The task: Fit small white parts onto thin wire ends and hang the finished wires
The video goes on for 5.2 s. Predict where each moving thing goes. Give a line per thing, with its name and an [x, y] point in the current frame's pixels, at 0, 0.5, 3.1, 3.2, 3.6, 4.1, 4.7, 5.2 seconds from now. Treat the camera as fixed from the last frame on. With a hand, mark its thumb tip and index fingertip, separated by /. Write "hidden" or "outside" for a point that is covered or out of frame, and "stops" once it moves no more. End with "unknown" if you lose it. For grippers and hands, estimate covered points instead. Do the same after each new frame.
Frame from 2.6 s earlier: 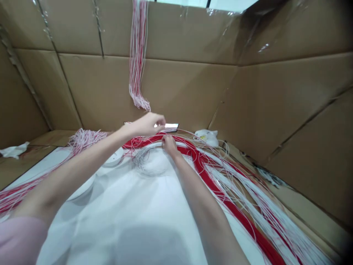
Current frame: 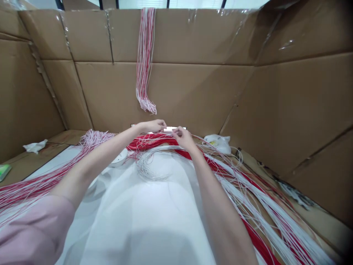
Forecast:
thin red and white wire pair: [170, 131] [161, 123] [170, 178] [169, 211] [186, 208] [197, 217] [197, 233] [195, 229]
left hand: [166, 130]/[166, 130] [156, 126]/[152, 127] [131, 181]/[124, 193] [137, 186]/[131, 197] [134, 188]/[129, 196] [125, 197]/[125, 199] [133, 199]/[135, 201] [133, 199]/[132, 200]
right hand: [172, 134]/[172, 134] [163, 125]/[166, 127] unknown

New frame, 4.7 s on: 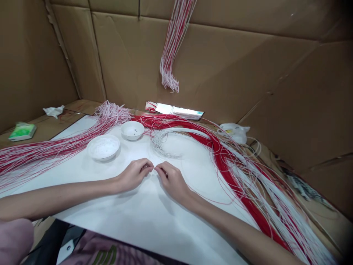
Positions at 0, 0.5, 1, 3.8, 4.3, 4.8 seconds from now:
thin red and white wire pair: [212, 201] [212, 198] [208, 193] hidden hidden [183, 244]
left hand: [153, 168]/[154, 170] [154, 168]/[151, 169] [146, 166]/[145, 167] unknown

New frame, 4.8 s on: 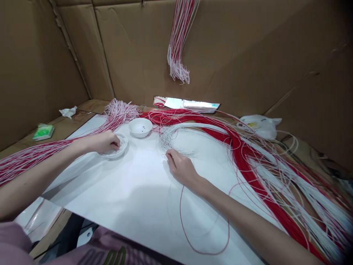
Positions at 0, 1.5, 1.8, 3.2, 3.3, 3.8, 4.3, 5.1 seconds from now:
left hand: [117, 147]/[116, 153] [118, 147]/[118, 147] [118, 149]/[116, 151] [118, 148]/[118, 150] [115, 149]/[115, 154] [118, 142]/[116, 147] [143, 163]/[141, 169] [114, 150]/[114, 153]

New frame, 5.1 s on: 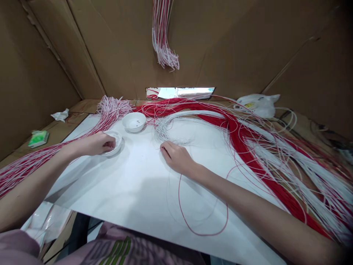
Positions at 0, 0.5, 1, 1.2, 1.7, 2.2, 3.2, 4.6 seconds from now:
left hand: [110, 148]/[110, 151] [119, 141]/[120, 145] unknown

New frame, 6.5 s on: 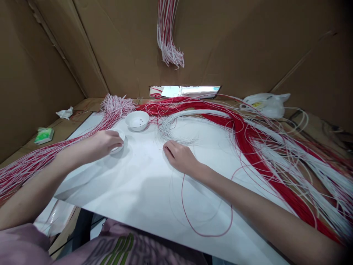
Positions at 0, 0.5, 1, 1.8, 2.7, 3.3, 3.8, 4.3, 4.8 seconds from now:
thin red and white wire pair: [201, 235] [200, 235] [202, 235] [203, 235] [203, 236] [200, 238] [204, 241] [204, 242] [201, 237]
right hand: [166, 149]/[165, 151] [166, 149]/[165, 151] [167, 149]/[165, 151] [167, 149]/[165, 152] [166, 150]/[164, 152] [168, 157]/[168, 161] [167, 159]/[167, 162] stops

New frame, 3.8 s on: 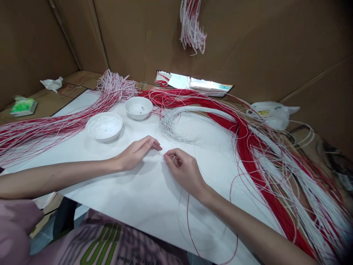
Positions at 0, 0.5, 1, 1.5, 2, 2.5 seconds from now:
small white part: hidden hidden hidden [157, 154] [160, 162] [161, 163]
left hand: [153, 139]/[160, 147] [156, 151]/[158, 147] [154, 156]/[157, 156] [158, 153]/[157, 154] [158, 163]/[158, 161] [158, 164]/[157, 161]
right hand: [166, 156]/[166, 158] [166, 158]/[164, 161] [167, 158]/[166, 161] [169, 159]/[167, 161] [166, 168]/[165, 169] [166, 168]/[164, 170]

